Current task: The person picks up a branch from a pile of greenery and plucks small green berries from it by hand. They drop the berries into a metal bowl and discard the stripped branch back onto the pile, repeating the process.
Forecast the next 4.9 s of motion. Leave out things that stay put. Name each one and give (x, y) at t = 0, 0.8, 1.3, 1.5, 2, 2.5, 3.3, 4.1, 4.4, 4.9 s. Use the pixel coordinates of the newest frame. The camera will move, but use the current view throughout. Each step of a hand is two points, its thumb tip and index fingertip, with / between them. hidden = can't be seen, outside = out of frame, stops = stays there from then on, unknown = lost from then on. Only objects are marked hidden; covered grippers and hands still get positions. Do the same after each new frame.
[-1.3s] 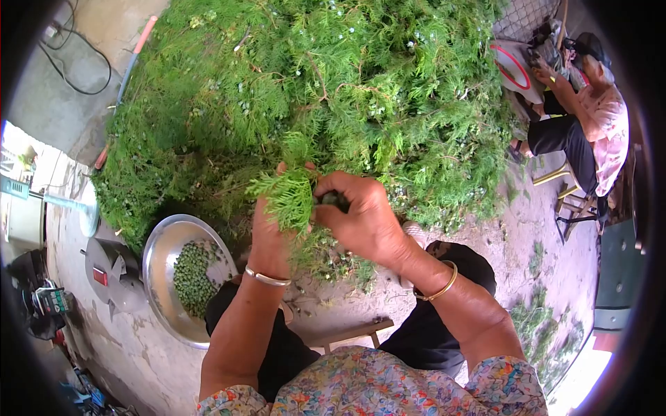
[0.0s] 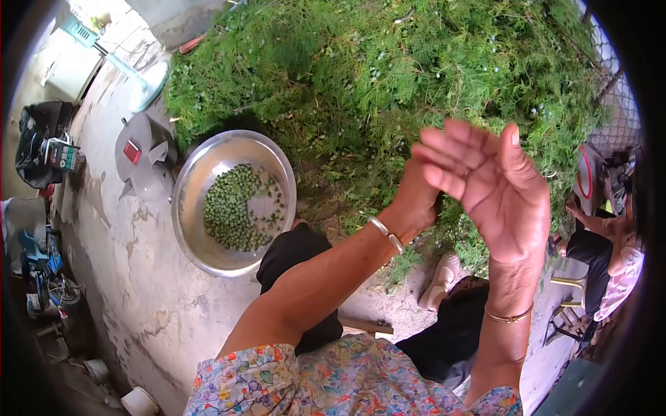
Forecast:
leafy cypress sprig with thin stem: hidden (468, 190) (493, 180) (497, 184) (511, 168) (484, 196) (477, 191) (522, 228) (531, 241) (564, 285)
handful of green berries: hidden hidden hidden hidden hidden (480, 200) hidden (394, 160) hidden hidden
left hand: (454, 161)/(459, 159) (473, 168)/(476, 170) (482, 210)/(482, 194) (491, 195)/(491, 184) (486, 202)/(483, 187) (483, 191)/(488, 193) (470, 160)/(486, 170) (404, 142)/(406, 144) (232, 178)/(221, 161) (295, 278)/(288, 260)
right hand: (502, 131)/(456, 119) (472, 201)/(474, 186) (495, 188)/(484, 186) (496, 185)/(489, 186) (500, 180)/(496, 171) (497, 183)/(488, 180) (467, 202)/(480, 209) (543, 197)/(529, 198) (552, 211)/(538, 213) (575, 280)/(570, 277)

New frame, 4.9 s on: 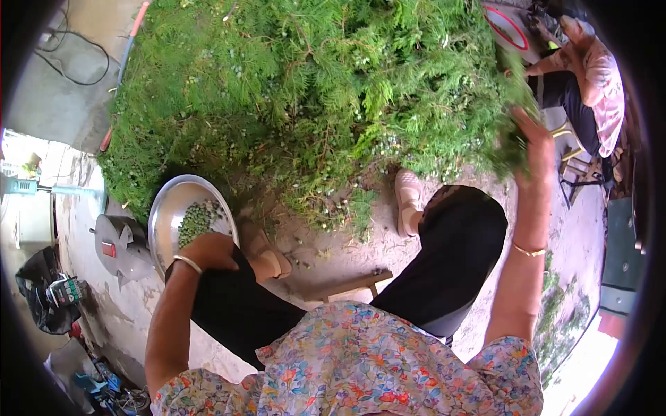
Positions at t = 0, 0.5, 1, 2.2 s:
forked cypress branch with berries: (324, 156) (324, 156) (324, 156) (301, 107)
left hand: (235, 269)/(226, 259) (316, 255)/(309, 246) (334, 193)/(325, 175) (292, 130)/(291, 127)
right hand: (521, 116)/(514, 117) (547, 277)/(551, 281) (389, 141)/(400, 125) (344, 115)/(363, 116)

